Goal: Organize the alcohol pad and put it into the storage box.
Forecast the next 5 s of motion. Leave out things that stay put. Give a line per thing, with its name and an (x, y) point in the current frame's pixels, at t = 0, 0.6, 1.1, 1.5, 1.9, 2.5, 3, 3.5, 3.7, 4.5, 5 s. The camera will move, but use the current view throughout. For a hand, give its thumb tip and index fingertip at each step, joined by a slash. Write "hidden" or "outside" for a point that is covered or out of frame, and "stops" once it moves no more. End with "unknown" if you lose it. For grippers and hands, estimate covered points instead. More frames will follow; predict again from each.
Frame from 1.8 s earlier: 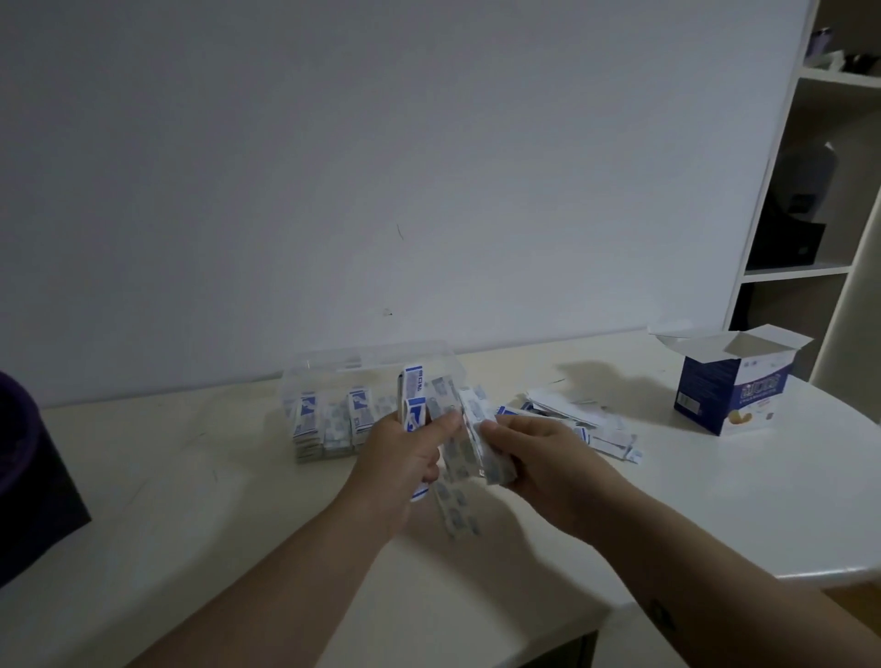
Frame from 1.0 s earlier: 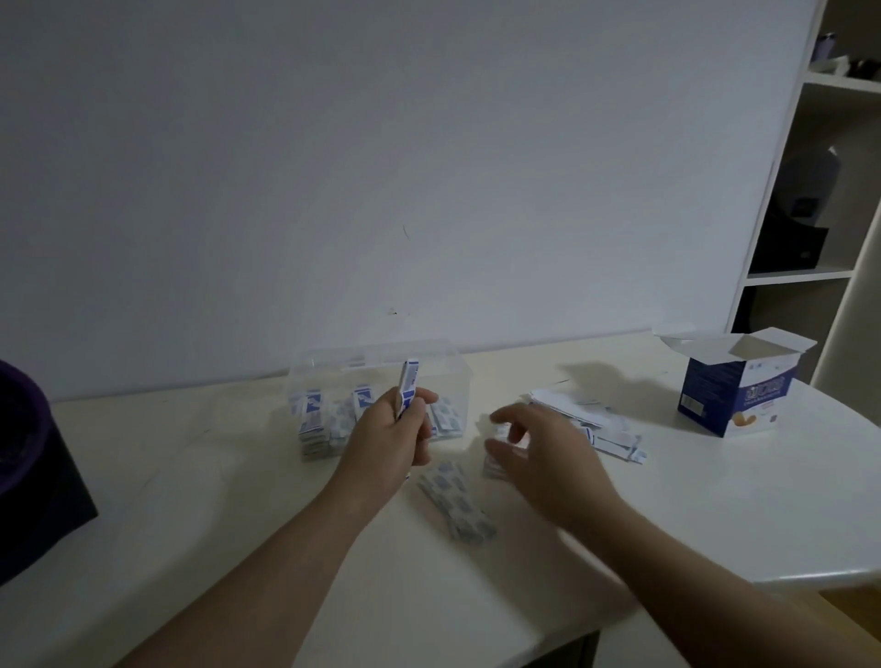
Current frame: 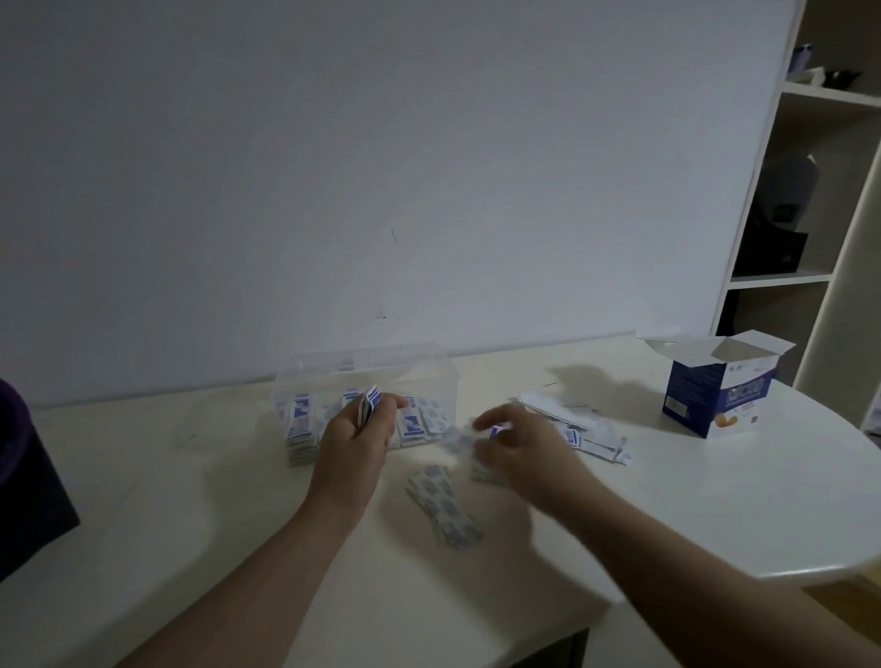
small stack of blue-and-white packets: (368, 409) (367, 407) (370, 405) (370, 406) (372, 408) (373, 407) (365, 405) (358, 398) (354, 398) (355, 408) (299, 397)
small stack of pale patterned packets: (443, 505) (443, 505) (443, 505) (443, 505) (443, 505) (443, 505) (443, 505) (443, 505) (440, 506) (454, 463) (452, 524)
single blue-and-white packet: hidden hidden hidden (504, 427) (504, 427) (518, 426) (450, 477) (441, 507) (439, 503) (403, 420) (337, 382)
left hand: (386, 395)/(408, 408) (382, 401)/(403, 406) (387, 399)/(408, 406) (388, 399)/(409, 405) (389, 400)/(410, 406) (390, 400)/(411, 406) (383, 398)/(406, 404) (371, 388)/(395, 391) (370, 389)/(392, 391) (393, 401)/(383, 410) (326, 359)/(329, 361)
right hand: (469, 436)/(469, 430) (523, 430)/(519, 428) (509, 453)/(528, 447) (501, 471)/(504, 454) (512, 472)/(519, 470) (525, 447)/(538, 449) (456, 471)/(456, 457) (426, 517)/(450, 487) (418, 519)/(444, 493) (425, 426)/(417, 439) (414, 526)/(450, 510)

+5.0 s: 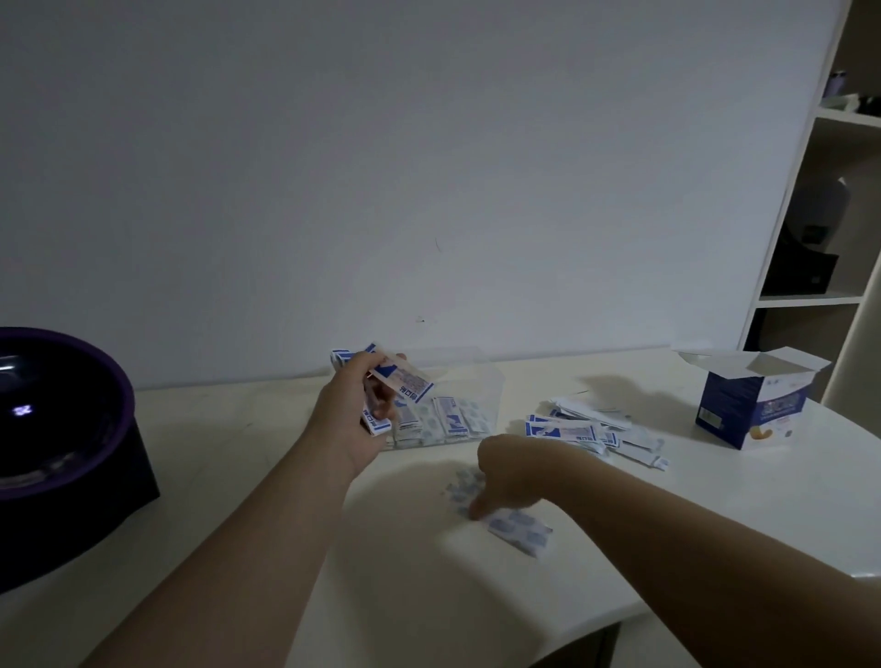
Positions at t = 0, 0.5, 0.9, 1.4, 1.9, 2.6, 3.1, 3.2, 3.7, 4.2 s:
small stack of blue-and-white packets: (363, 390) (371, 394) (389, 397) (438, 428) (427, 394) (426, 330) (435, 376) (438, 378) (457, 386) (439, 311)
small stack of pale patterned packets: (502, 515) (501, 519) (471, 474) (474, 445) (467, 399) (460, 342) (471, 386) (471, 391) (480, 413) (480, 413)
left hand: (387, 356)/(393, 357) (381, 360)/(387, 368) (420, 371)/(421, 387) (474, 440)/(468, 442) (455, 399)/(452, 405) (448, 354)/(434, 355) (457, 390)/(437, 396) (453, 389)/(435, 393) (461, 384)/(447, 388) (461, 286)/(468, 292)
right hand: (465, 516)/(498, 503) (471, 516)/(490, 500) (442, 455)/(456, 461) (460, 445)/(461, 438) (467, 403)/(464, 414) (458, 319)/(469, 288) (466, 341)/(462, 326) (465, 347)/(461, 330) (465, 353)/(458, 333) (452, 357)/(461, 228)

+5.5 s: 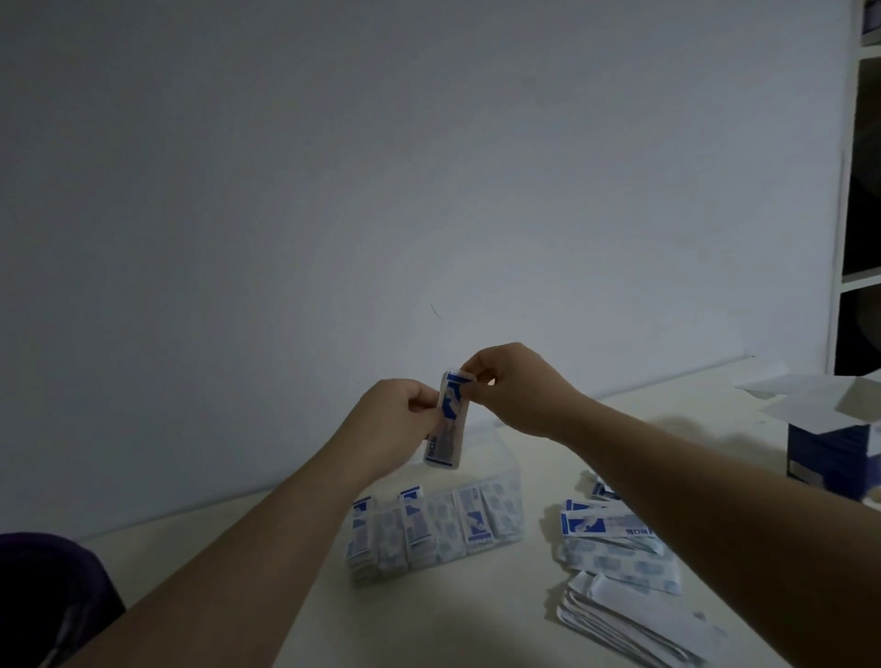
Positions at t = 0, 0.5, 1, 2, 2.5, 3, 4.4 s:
small stack of blue-and-white packets: (449, 419) (464, 477) (467, 497) (467, 508) stops
bunch of pale patterned packets: hidden hidden hidden hidden (544, 575) (433, 609) (430, 612)
left hand: (439, 407)/(452, 405) (456, 475)/(450, 466) (447, 481)/(438, 487) (512, 538)/(529, 554) (530, 540)/(563, 537) (440, 560)/(467, 548) (413, 537)/(444, 586)
right hand: (460, 376)/(455, 380) (470, 454)/(478, 452) (465, 465)/(467, 462) (624, 578)/(648, 565) (541, 563)/(546, 575) (610, 568)/(642, 563) (441, 598)/(448, 581)

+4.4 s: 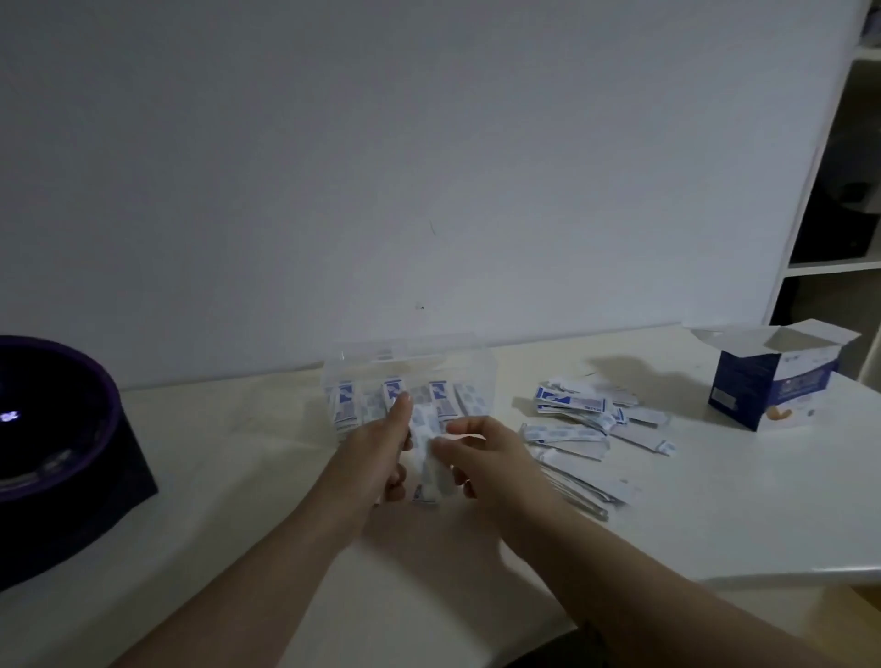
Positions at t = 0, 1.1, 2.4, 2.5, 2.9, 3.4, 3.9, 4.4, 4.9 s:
thick stack of mixed blue and white packets: (581, 486) (581, 486) (537, 493) (536, 492) (514, 504) (523, 562) (543, 634) (472, 461) (468, 436)
bunch of pale patterned packets: (417, 452) (395, 445) (401, 454) (401, 455) (400, 450) (403, 451) (406, 456) (390, 409) (378, 411)
left hand: (409, 394)/(430, 437) (402, 408)/(429, 405) (410, 411)/(434, 415) (407, 413)/(431, 416) (407, 408)/(432, 412) (413, 412)/(437, 419) (417, 418)/(439, 425) (404, 410)/(427, 421) (392, 411)/(415, 420)
right hand: (429, 440)/(435, 430) (582, 417)/(587, 427) (544, 527)/(561, 484) (551, 520)/(566, 488) (541, 510)/(524, 485) outside/(494, 498) (513, 617)/(488, 577) (449, 462)/(459, 455) (474, 471)/(462, 432)

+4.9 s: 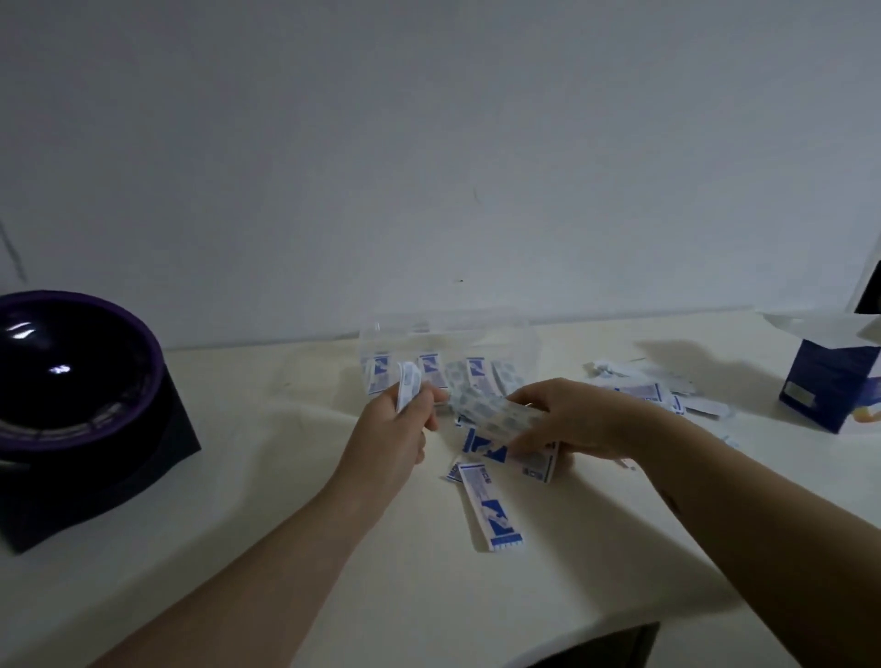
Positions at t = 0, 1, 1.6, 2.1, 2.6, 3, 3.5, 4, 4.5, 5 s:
thick stack of mixed blue and white packets: (501, 419) (452, 412) (490, 373) (471, 398) (488, 367) (490, 377) (490, 363) (471, 385) (459, 405) (455, 391)
bunch of pale patterned packets: (409, 388) (388, 402) (401, 404) (406, 415) (414, 413) (408, 425) (400, 417) (389, 414) (416, 408) (409, 404)
left hand: (423, 388)/(447, 400) (438, 391)/(433, 379) (428, 392)/(421, 389) (429, 385)/(444, 379) (432, 395)/(439, 378) (415, 392)/(432, 370) (419, 379)/(441, 369) (395, 373)/(421, 381) (459, 391)/(467, 399) (448, 395)/(457, 397)
right hand: (506, 456)/(494, 414) (457, 396)/(432, 411) (472, 389)/(456, 382) (443, 425)/(440, 421) (473, 373)/(464, 385) (462, 395)/(456, 389) (455, 392)/(461, 390) (451, 385)/(461, 404) (444, 390)/(428, 432) (466, 368)/(448, 394)

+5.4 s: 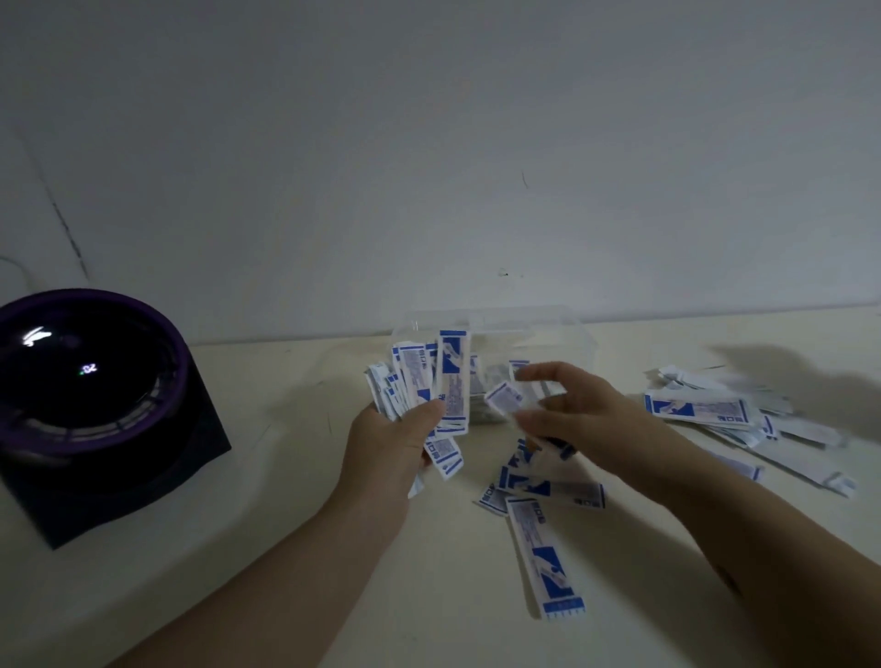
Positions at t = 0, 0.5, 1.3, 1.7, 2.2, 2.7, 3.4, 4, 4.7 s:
thick stack of mixed blue and white packets: (431, 397) (504, 427) (509, 432) (516, 441) (525, 463) (520, 485) stops
bunch of pale patterned packets: (391, 413) (443, 429) (438, 418) (438, 416) (415, 411) (486, 468) (496, 347) (537, 279) (549, 362)
left hand: (441, 401)/(440, 394) (500, 422)/(505, 429) (483, 430)/(479, 451) (488, 444)/(489, 441) (458, 402)/(459, 411) (523, 411)/(550, 412) (533, 375)/(533, 401) (522, 270)/(532, 273) (540, 349)/(524, 359)
right hand: (512, 416)/(506, 384) (510, 402)/(505, 411) (523, 423)/(514, 425) (512, 431)/(510, 433) (509, 459)/(504, 434) (457, 598)/(452, 345) (484, 371)/(454, 284) (554, 236)/(532, 236) (555, 316)/(565, 314)

